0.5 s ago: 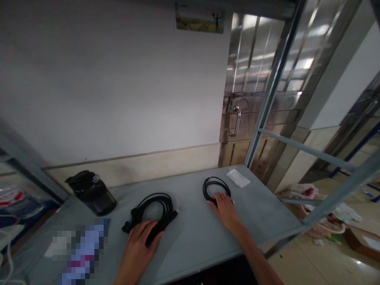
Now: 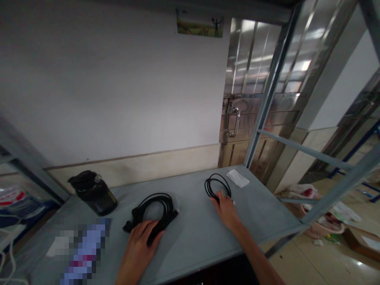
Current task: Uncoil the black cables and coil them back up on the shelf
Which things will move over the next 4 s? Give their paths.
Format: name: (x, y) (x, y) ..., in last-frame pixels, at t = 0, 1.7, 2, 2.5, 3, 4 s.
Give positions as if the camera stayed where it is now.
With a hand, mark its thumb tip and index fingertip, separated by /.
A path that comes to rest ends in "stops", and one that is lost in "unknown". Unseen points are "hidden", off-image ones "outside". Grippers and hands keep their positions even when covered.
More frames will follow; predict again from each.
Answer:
thin black cable: (217, 187) hidden (198, 239) (184, 246) (164, 255) (159, 210)

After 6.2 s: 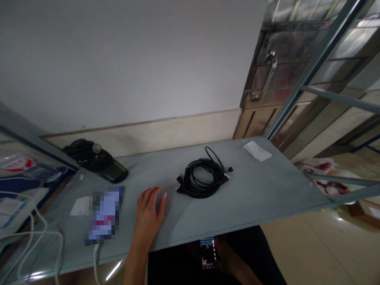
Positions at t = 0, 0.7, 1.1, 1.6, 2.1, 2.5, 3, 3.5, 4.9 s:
thin black cable: (208, 168) (208, 168) (208, 168) (208, 168) (208, 168) (208, 168) (205, 170) (203, 171) (231, 166)
thick black coiled cable: (202, 179) (202, 179) (202, 179) (202, 179) (202, 179) (202, 179) (201, 179) (203, 179) (230, 175)
left hand: (166, 197)/(164, 189) (165, 197)/(164, 189) (165, 198)/(164, 190) (165, 198)/(163, 191) (164, 198)/(164, 192) (164, 199)/(166, 193) (229, 169)/(233, 156) (205, 192)/(203, 185) (188, 187)/(189, 181)
right hand: (215, 264)/(206, 240) (213, 252)/(209, 231) (211, 236)/(207, 228) (208, 249)/(207, 227) (212, 237)/(209, 237) (222, 240)/(217, 241) (221, 246)/(218, 246) (222, 243)/(218, 248) (232, 190)/(228, 183)

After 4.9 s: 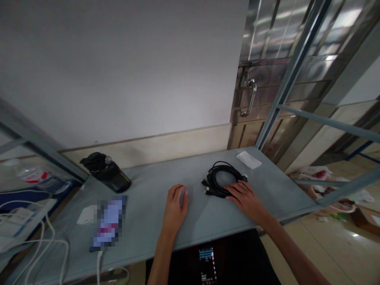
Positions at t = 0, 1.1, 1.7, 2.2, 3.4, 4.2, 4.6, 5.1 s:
thin black cable: (226, 174) (232, 171) (234, 172) (251, 163) (203, 184) (188, 197) (188, 200) (193, 204)
thick black coiled cable: (224, 181) (230, 179) stops
left hand: (186, 193)/(187, 187) (186, 194)/(188, 191) (185, 195)/(187, 193) (184, 195)/(187, 193) (183, 201)/(188, 197) (174, 204)/(181, 199) (163, 202)/(173, 196) (184, 207)/(186, 205)
right hand: (227, 196)/(223, 190) (234, 190)/(233, 186) (245, 186)/(244, 184) (260, 157)/(255, 166) (205, 185)/(206, 188) (181, 219)/(187, 217) (184, 217)/(189, 220) (185, 232)/(193, 226)

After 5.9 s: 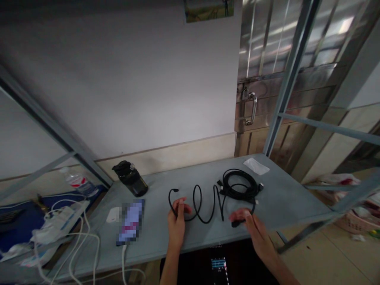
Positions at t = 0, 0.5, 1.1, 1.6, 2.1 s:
thin black cable: (208, 206) (224, 227) (219, 227) (191, 223) (176, 212)
left hand: (183, 200)/(186, 200) (155, 207)/(159, 205) (148, 211)/(152, 210) (153, 211)/(159, 208) (158, 212)/(165, 208)

